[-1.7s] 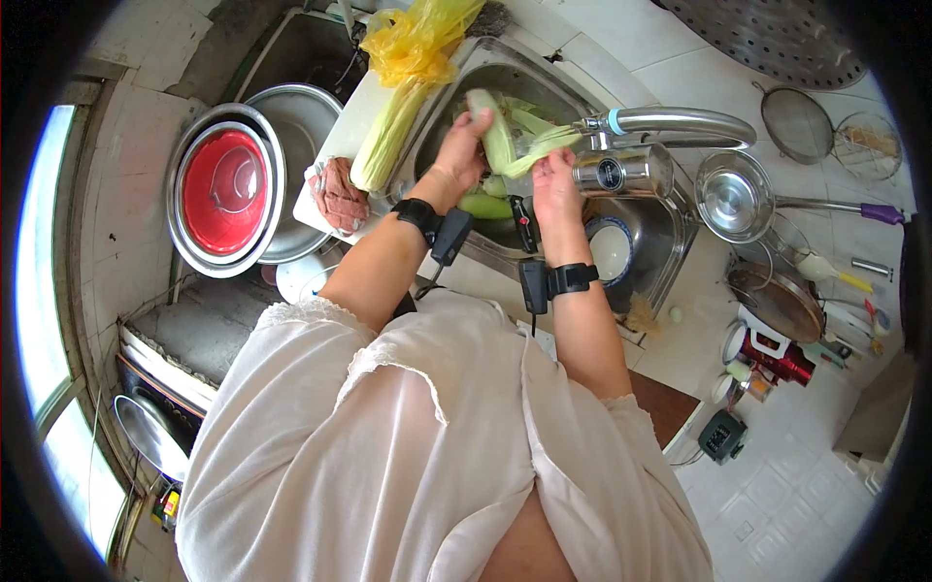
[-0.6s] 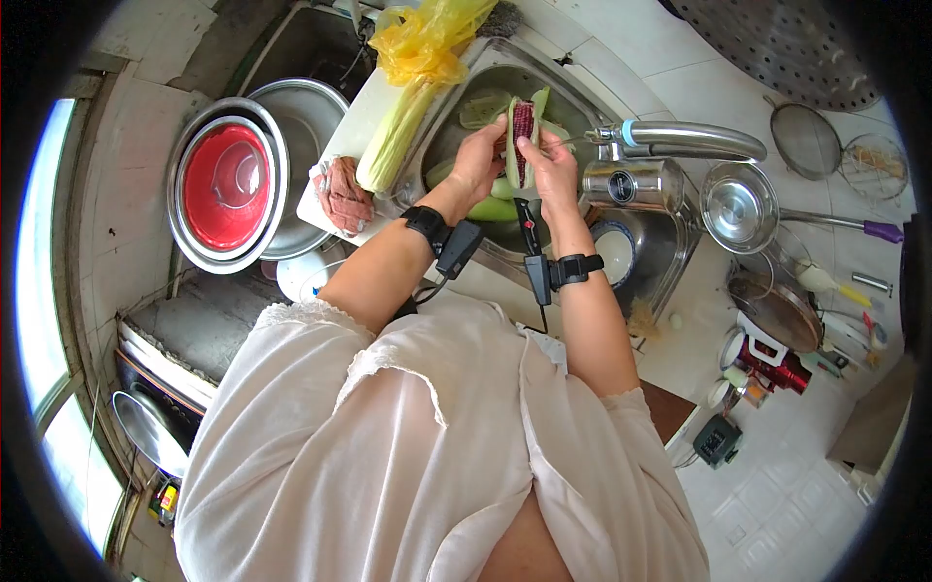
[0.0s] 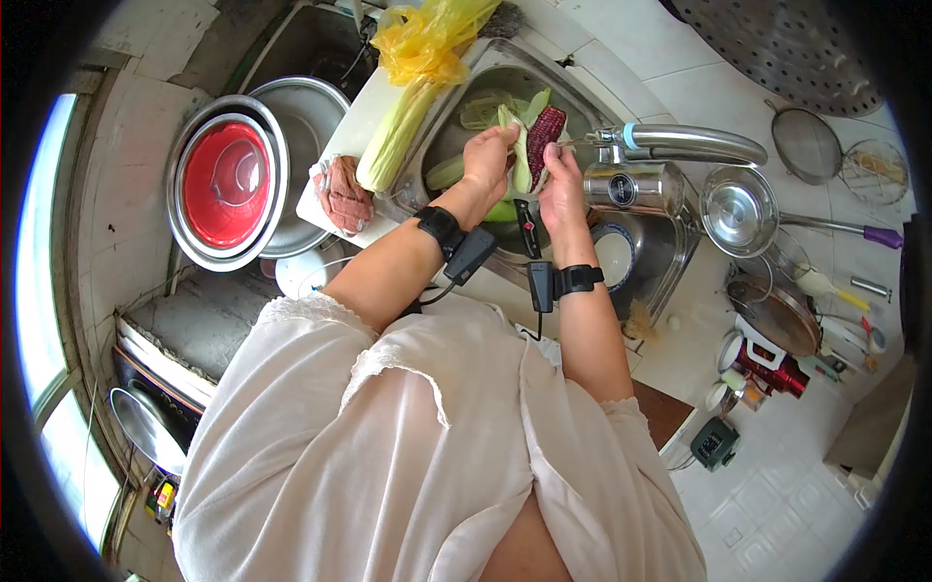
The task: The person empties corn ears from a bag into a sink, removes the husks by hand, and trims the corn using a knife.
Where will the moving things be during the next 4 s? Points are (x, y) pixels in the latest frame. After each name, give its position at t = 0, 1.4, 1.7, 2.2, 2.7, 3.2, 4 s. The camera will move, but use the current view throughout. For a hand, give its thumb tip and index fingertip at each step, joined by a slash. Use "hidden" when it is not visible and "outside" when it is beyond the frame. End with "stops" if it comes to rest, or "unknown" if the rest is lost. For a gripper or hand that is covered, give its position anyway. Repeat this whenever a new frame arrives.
purple corn ear in pale husk: (542, 143) (534, 146) (519, 128) (472, 154) hidden hidden hidden
large yellow-green corn ear: (396, 135) (396, 135) (396, 135) (417, 117) (527, 173) (529, 149) (532, 158)
left hand: (515, 125)/(520, 129) (502, 103)/(517, 120) (474, 124)/(464, 112) (414, 139)/(396, 107) (538, 158)/(541, 147) (527, 130)/(531, 135) (513, 147)/(477, 98)
right hand: (552, 145)/(544, 138) (547, 127)/(524, 136) (519, 114)/(509, 124) (465, 156)/(483, 150) (564, 121)/(564, 124) (536, 131)/(533, 128) (540, 134)/(531, 147)

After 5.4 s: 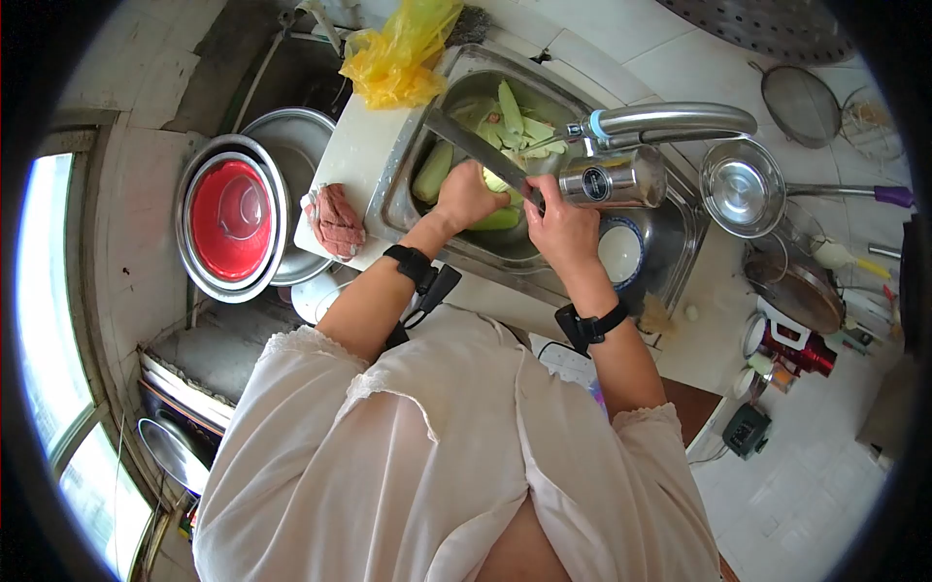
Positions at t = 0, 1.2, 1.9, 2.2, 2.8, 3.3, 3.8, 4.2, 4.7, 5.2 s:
large yellow-green corn ear: (495, 175) (494, 165) (498, 158) (505, 159) (544, 223) (533, 218) (546, 233) (540, 231) (518, 224) (533, 229)
cleaver with black handle: (488, 156) (511, 159) (509, 146) (522, 149) (579, 245) (572, 220) (598, 223) (570, 225) (550, 223) (564, 235)
left hand: (507, 199)/(500, 173) (503, 187)/(494, 161) (503, 179)/(490, 158) (514, 186)/(504, 166) (547, 245)/(546, 221) (545, 244)/(542, 213) (557, 251)/(552, 227) (555, 253)/(553, 227) (529, 242)/(532, 214) (549, 254)/(545, 228)
right hand: (527, 207)/(534, 192) (552, 197)/(556, 189) (553, 183)/(556, 176) (555, 180)/(559, 176) (581, 270)/(590, 270) (582, 270)/(586, 260) (604, 249)/(604, 251) (583, 278)/(592, 276) (575, 277)/(580, 270) (581, 288)/(590, 287)

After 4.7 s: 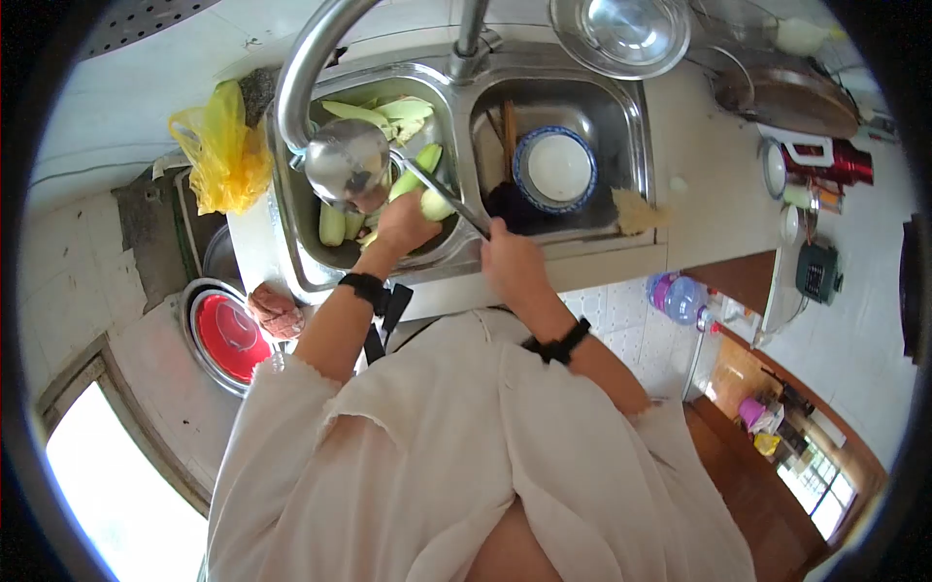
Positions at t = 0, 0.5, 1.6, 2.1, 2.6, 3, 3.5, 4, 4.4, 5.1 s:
large yellow-green corn ear: (434, 205) (451, 206) (447, 205) (340, 221) (319, 235) (302, 220) (290, 194) (288, 196) (304, 198) (344, 157)
cleaver with black handle: (444, 195) (460, 198) (449, 171) (415, 197) (379, 227) stops
left hand: (438, 224)/(428, 195) (456, 228)/(441, 203) (452, 225)/(437, 206) (382, 228)/(361, 195) (358, 232)/(335, 205) (359, 195)/(331, 171) (308, 177)/(339, 158) (320, 189)/(335, 174) (334, 193)/(345, 178) (340, 192)/(358, 184)
right hand: (491, 236)/(495, 225) (498, 247)/(509, 238) (476, 216)/(488, 209) (405, 172)/(407, 150) (336, 163)/(347, 165) (312, 197)/(336, 182) (322, 178)/(335, 151) (370, 165)/(372, 163) (409, 104)/(417, 92) (340, 145)/(358, 139)

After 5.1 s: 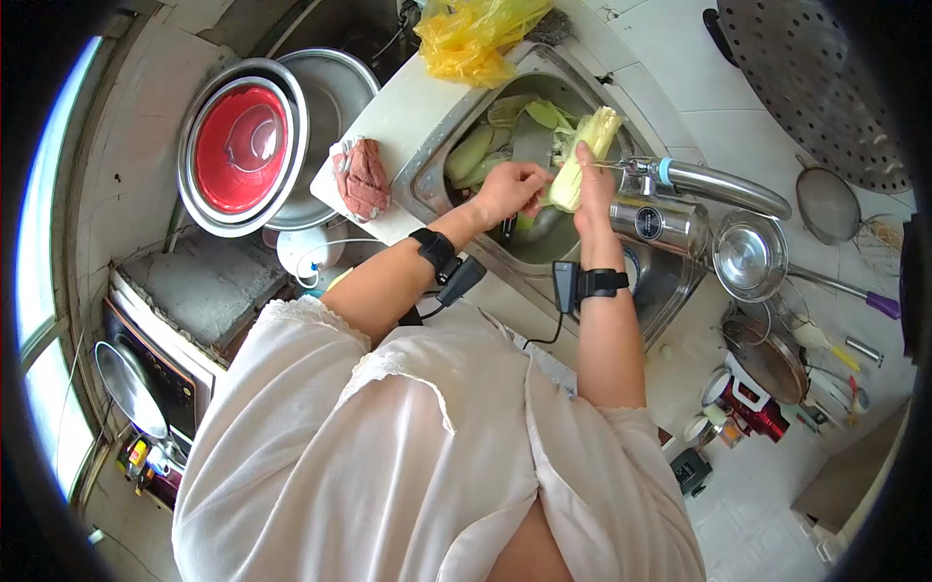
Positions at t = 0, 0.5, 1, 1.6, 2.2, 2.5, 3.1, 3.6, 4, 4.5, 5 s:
large yellow-green corn ear: (582, 160) (595, 166) (613, 184) (576, 175) (497, 140) (499, 160) (556, 203) stops
cleaver with black handle: (520, 167) (520, 167) (520, 167) (520, 167) (520, 167) (565, 171) (620, 160) (651, 160) (641, 161) (629, 163) (612, 183)
small pale green corn ear: hidden hidden hidden hidden hidden hidden hidden (544, 181) (543, 164) (538, 175) (521, 176)
left hand: (551, 173)/(551, 176) (534, 178)/(528, 181) (545, 160)/(533, 154) (586, 155)/(586, 176) (485, 165)/(473, 122) (487, 179)/(488, 145) (538, 203)/(544, 186) (543, 206)/(546, 178) (552, 179)/(554, 160) (544, 160)/(554, 166) (530, 147)/(542, 177)
right hand: (578, 144)/(574, 148) (588, 150)/(591, 146) (601, 166)/(607, 161) (581, 153)/(582, 152) (523, 184)/(540, 198) (519, 217)/(539, 207) (600, 214)/(615, 200) (590, 197)/(607, 185) (555, 153)/(559, 146) (598, 189)/(615, 173) (577, 205)/(598, 201)

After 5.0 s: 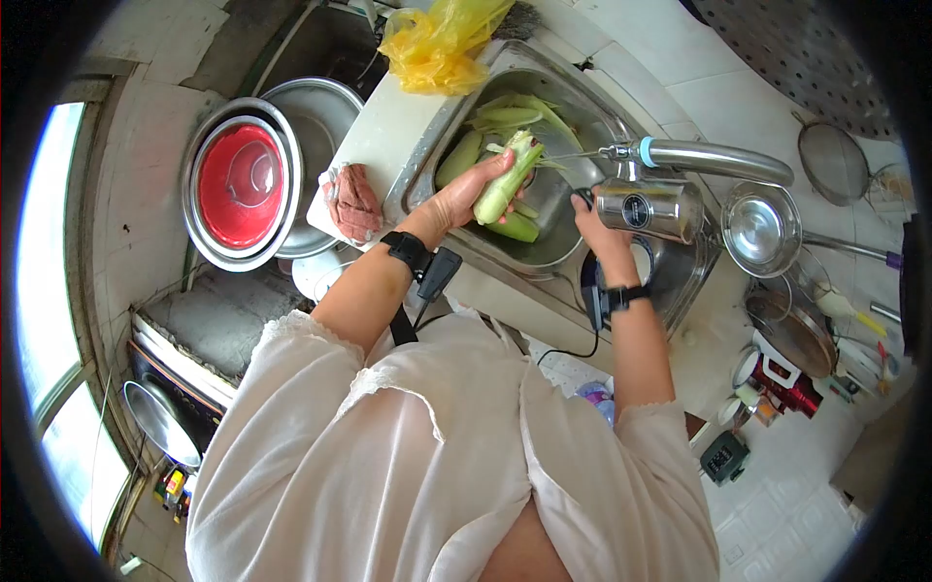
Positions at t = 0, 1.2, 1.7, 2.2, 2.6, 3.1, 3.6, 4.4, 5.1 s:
cleaver with black handle: (568, 179) (563, 167) (575, 152) (532, 217) (532, 217) (532, 217) (532, 217) (532, 217) (535, 168)
small pale green corn ear: (507, 179) (517, 207) (505, 183) (518, 182) (551, 155) (558, 159) (515, 145) (536, 144) (497, 165)
left hand: (510, 148)/(529, 176) (531, 180)/(532, 200) (514, 168)/(525, 165) (534, 176)/(531, 168) (556, 138)/(556, 137) (552, 137)/(565, 140) (498, 114)/(521, 124) (527, 126)/(550, 136) (500, 153)/(485, 145)
right hand: (572, 200)/(594, 192) (568, 213)/(568, 203) (584, 197)/(592, 185) (554, 158)/(551, 161) (575, 140)/(567, 143) (584, 154)/(578, 155) (611, 171)/(599, 161) (569, 142)/(544, 163) (523, 203)/(544, 183)

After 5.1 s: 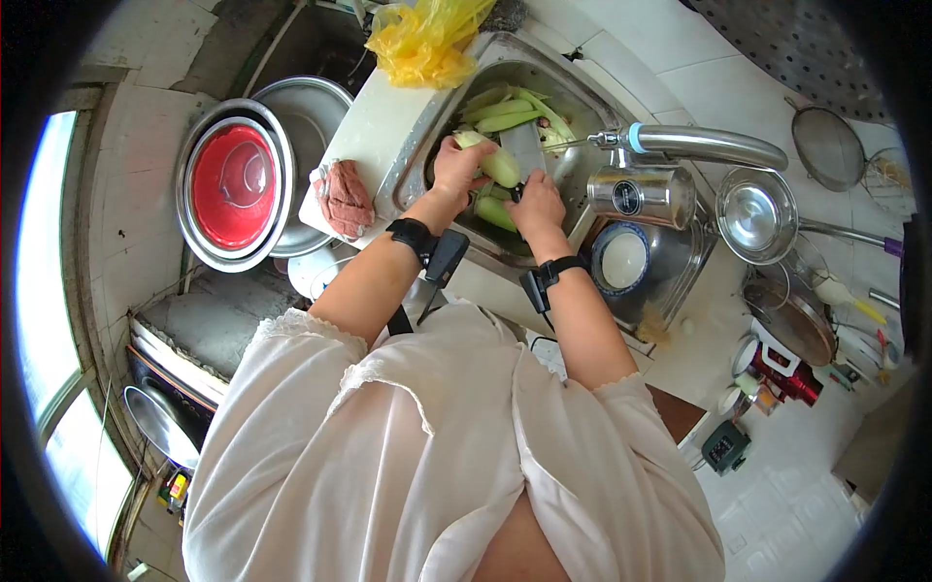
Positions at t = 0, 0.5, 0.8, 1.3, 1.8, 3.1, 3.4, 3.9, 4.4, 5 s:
cleaver with black handle: (523, 157) (524, 159) (518, 163) (567, 151) (556, 186) (555, 139) (554, 152) (502, 208) stops
small pale green corn ear: (488, 157) (490, 175) (491, 185) (498, 168) (505, 169) (500, 161) (510, 166) (512, 153) (505, 147) (509, 140)
left hand: (490, 144)/(475, 137) (486, 200)/(487, 169) (490, 202)/(479, 176) (510, 194)/(506, 164) (513, 195)/(507, 182) (506, 181)/(499, 158) (521, 162)/(522, 150) (500, 140)/(515, 144) (487, 134)/(509, 140) (508, 134)/(518, 140)
right hand: (515, 194)/(536, 174) (533, 192)/(548, 166) (515, 211)/(530, 182) (551, 206)/(561, 189) (550, 200)/(557, 192) (567, 181)/(576, 176) (555, 178)/(566, 160) (528, 137)/(530, 135) (519, 154)/(522, 130) (547, 155)/(548, 158)

